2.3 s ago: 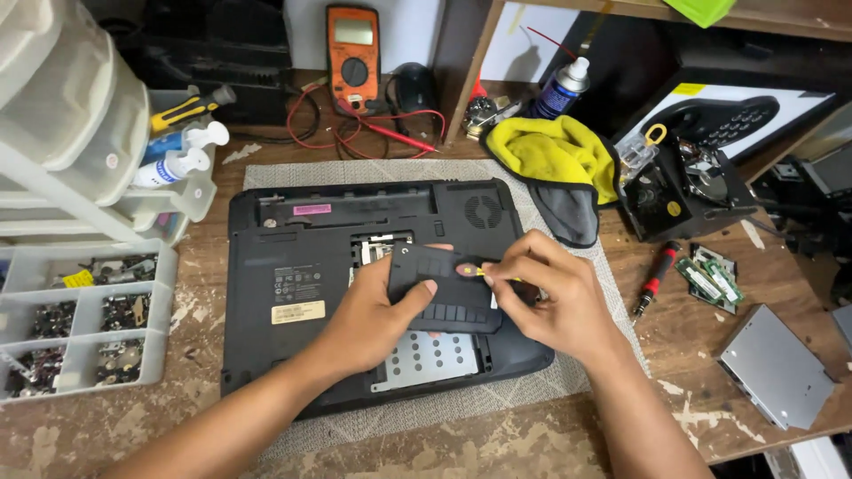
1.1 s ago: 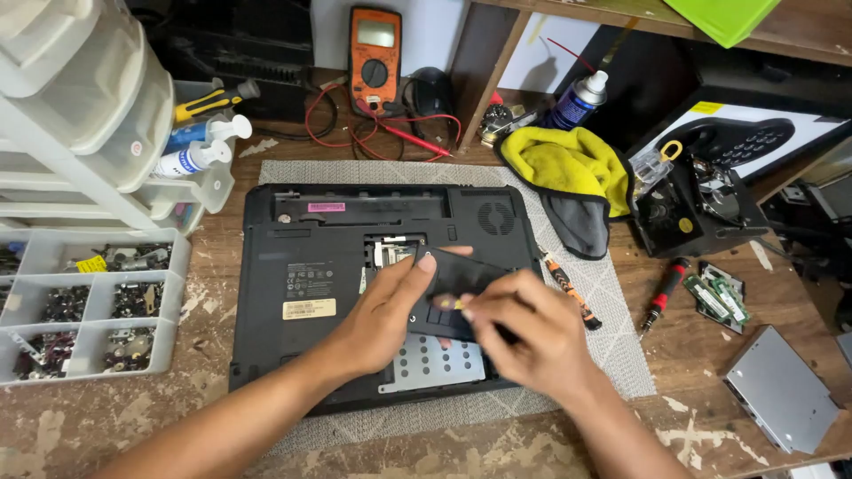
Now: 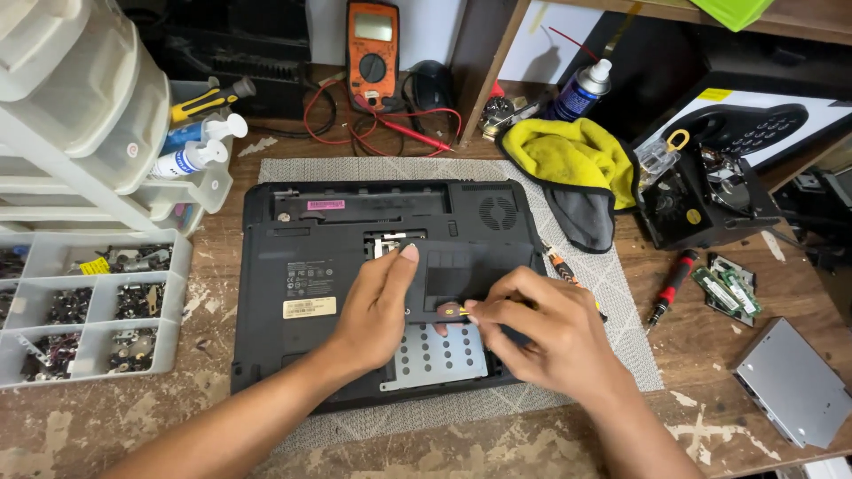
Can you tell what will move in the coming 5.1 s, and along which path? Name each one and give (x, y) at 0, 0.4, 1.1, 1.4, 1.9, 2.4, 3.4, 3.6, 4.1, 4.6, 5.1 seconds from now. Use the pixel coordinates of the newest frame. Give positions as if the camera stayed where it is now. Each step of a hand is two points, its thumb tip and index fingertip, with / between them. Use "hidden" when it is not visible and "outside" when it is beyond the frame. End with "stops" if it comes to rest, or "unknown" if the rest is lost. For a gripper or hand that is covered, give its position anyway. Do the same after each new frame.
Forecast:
black plastic laptop cover panel: (466, 281) (467, 281) (461, 277) (460, 274) (464, 280) (469, 274) (441, 238) (446, 230) (459, 236) (481, 271) (482, 306)
yellow toothbrush: (519, 311) (530, 309) (556, 294) (569, 290) (571, 288) (565, 278) (528, 302) (492, 320) (497, 323) (503, 309) (530, 273)
left hand: (412, 250)/(399, 295) (409, 251)/(394, 295) (394, 250)/(409, 297) (394, 249)/(405, 298) (400, 250)/(419, 292) (413, 262)/(419, 307) (401, 245)/(426, 226) (428, 264)/(409, 189) (451, 292)/(443, 207) (464, 329)/(482, 235) (465, 299)/(487, 256)
right hand: (475, 313)/(477, 318) (489, 317)/(495, 322) (525, 312)/(529, 327) (536, 309)/(542, 319) (539, 305)/(543, 314) (535, 261)/(541, 264) (505, 288)/(509, 291) (475, 311)/(482, 319) (468, 310)/(478, 319) (475, 296)/(478, 296) (513, 280)/(489, 270)

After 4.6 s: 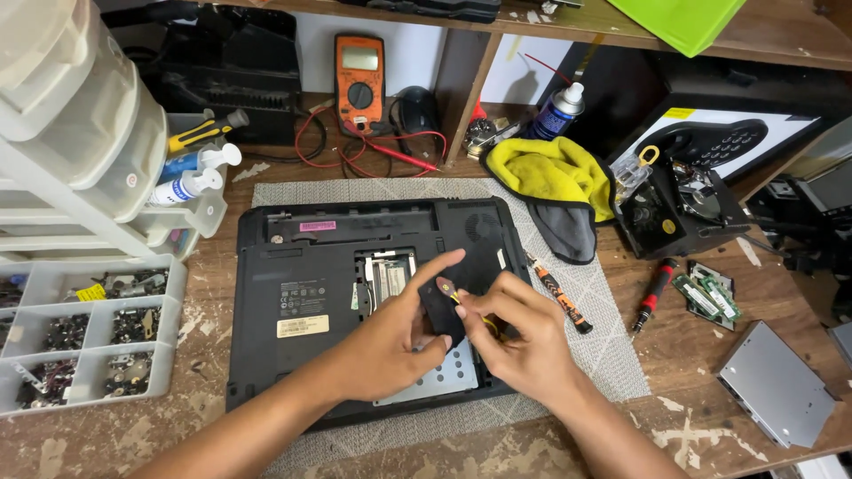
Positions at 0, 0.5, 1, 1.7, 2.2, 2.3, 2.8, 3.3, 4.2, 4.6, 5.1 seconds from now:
black plastic laptop cover panel: (466, 285) (468, 319) (462, 315) (443, 283) (433, 281) (435, 283) (447, 277) (446, 279) (448, 277) (451, 271) (454, 260)
yellow toothbrush: (487, 321) (512, 285) (541, 278) (556, 280) (538, 284) (527, 285) (494, 301) (566, 275) (511, 292) (494, 299) (474, 318)
left hand: (451, 342)/(466, 251) (452, 313)/(472, 271) (437, 292)/(459, 289) (399, 266)/(424, 274) (390, 263)/(414, 264) (392, 262)/(416, 259) (413, 270)/(429, 282) (400, 265)/(405, 285) (401, 270)/(428, 283) (412, 267)/(439, 266) (409, 269)/(438, 232)
right hand: (460, 309)/(464, 309) (496, 293)/(473, 284) (518, 288)/(496, 280) (529, 285)/(521, 274) (501, 306)/(509, 308) (489, 309)/(499, 310) (450, 327)/(458, 318) (530, 291)/(535, 288) (465, 308)/(475, 317) (443, 321)/(456, 315) (449, 312)/(459, 312)

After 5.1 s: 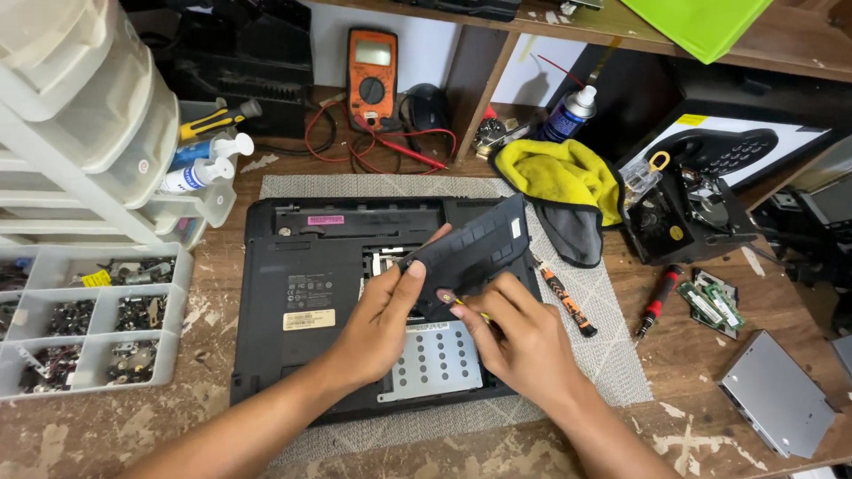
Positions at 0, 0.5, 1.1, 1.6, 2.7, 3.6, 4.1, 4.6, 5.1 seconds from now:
black plastic laptop cover panel: (466, 258) (475, 246) (466, 239) (463, 238) (460, 260) (483, 298) (488, 328) (454, 299) (445, 297)
yellow toothbrush: (483, 317) (474, 332) (477, 320) (482, 323) (569, 275) (558, 325) (557, 318) stops
left hand: (422, 265)/(451, 229) (437, 274)/(460, 261) (428, 265)/(444, 268) (426, 263)/(444, 256) (428, 270)/(447, 262) (455, 314)/(458, 298) (454, 303)/(474, 272) (451, 298)/(447, 268) (436, 283)/(435, 270)
right hand: (459, 310)/(469, 310) (452, 326)/(461, 324) (454, 316)/(465, 314) (455, 321)/(466, 316) (552, 251)/(557, 248) (527, 281)/(516, 251) (520, 274)/(517, 234) (564, 225)/(578, 200) (589, 204)/(609, 195)

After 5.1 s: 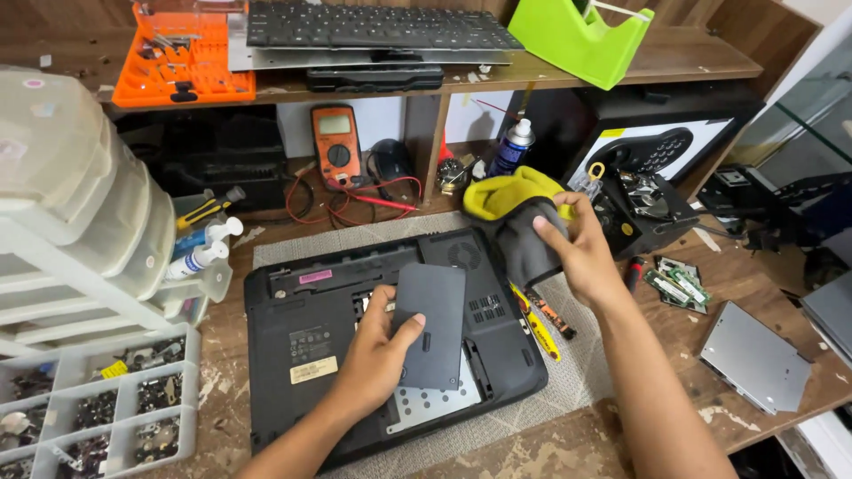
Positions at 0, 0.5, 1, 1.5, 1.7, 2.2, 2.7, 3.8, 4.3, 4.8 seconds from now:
black plastic laptop cover panel: (430, 326) (430, 331) (421, 333) (425, 342) (424, 336) (426, 338) (437, 334) (440, 347) (448, 343) (459, 354)
yellow and grey microfiber cloth: (519, 216) (493, 252) (486, 269) (495, 266) (493, 263) (493, 257) (501, 262) (497, 264) (505, 262) (513, 273)
left hand: (419, 315)/(417, 304) (426, 317)/(422, 282) (405, 315)/(414, 284) (430, 330)/(449, 287) (433, 336)/(447, 286) (423, 337)/(444, 294) (438, 345)/(454, 294) (447, 358)/(464, 304) (447, 375)/(470, 316) (455, 397)/(482, 329)
right hand: (537, 221)/(553, 210) (472, 322)/(458, 286) (456, 345)/(444, 301) (475, 335)/(474, 293) (482, 326)/(481, 284) (482, 299)/(475, 268) (499, 319)/(502, 284) (513, 289)/(516, 282) (518, 299)/(517, 283) (504, 300)/(503, 294)

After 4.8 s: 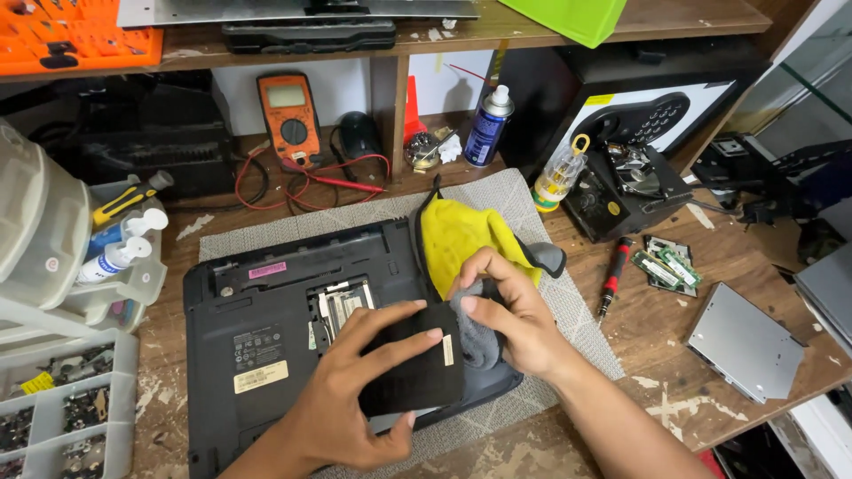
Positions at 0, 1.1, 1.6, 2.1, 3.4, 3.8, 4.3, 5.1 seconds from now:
black plastic laptop cover panel: (411, 363) (411, 361) (409, 355) (398, 342) (415, 366) (409, 355) (394, 333) (392, 332)
left hand: (408, 411)/(436, 334) (431, 397)/(431, 339) (428, 387)/(426, 334) (429, 378)/(412, 316) (442, 413)/(437, 344) (442, 409)/(429, 334) (431, 389)/(410, 309) (430, 389)/(411, 310)
right hand: (464, 299)/(465, 291) (456, 311)/(460, 303) (454, 312)/(464, 310) (447, 324)/(456, 319) (455, 303)/(463, 296) (476, 296)/(476, 282) (455, 320)/(461, 309) (447, 331)/(460, 321)

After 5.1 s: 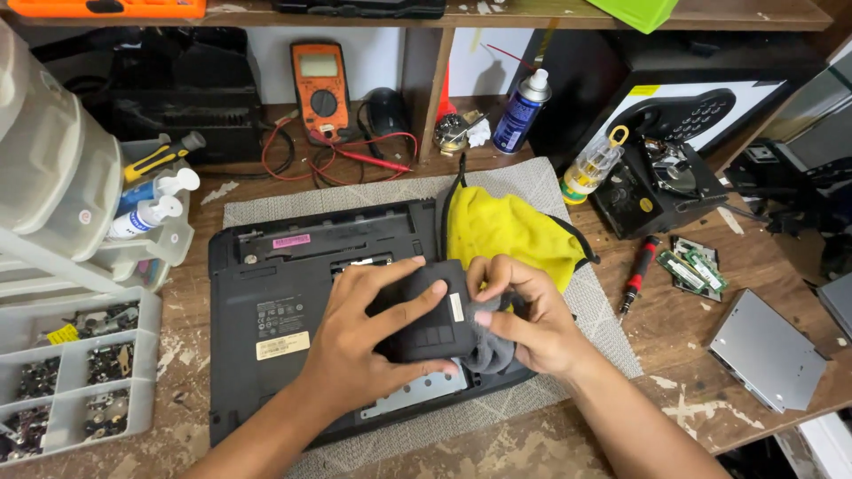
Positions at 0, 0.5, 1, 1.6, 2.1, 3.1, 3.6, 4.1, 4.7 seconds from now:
black plastic laptop cover panel: (421, 313) (420, 313) (419, 309) (414, 303) (434, 328) (439, 346) (445, 355) (444, 345) (433, 323)
left hand: (455, 373)/(443, 292) (454, 371)/(438, 290) (453, 361)/(433, 285) (451, 359)/(431, 281) (459, 387)/(453, 309) (460, 414)/(464, 333) (463, 413)/(473, 345) (466, 397)/(466, 329) (463, 378)/(452, 307)
right hand: (478, 316)/(492, 307) (478, 321)/(489, 310) (482, 322)/(491, 306) (479, 320)/(488, 306) (486, 312)/(496, 299) (493, 305)/(505, 294) (482, 296)/(496, 287) (505, 301)/(508, 287) (482, 300)/(495, 293)

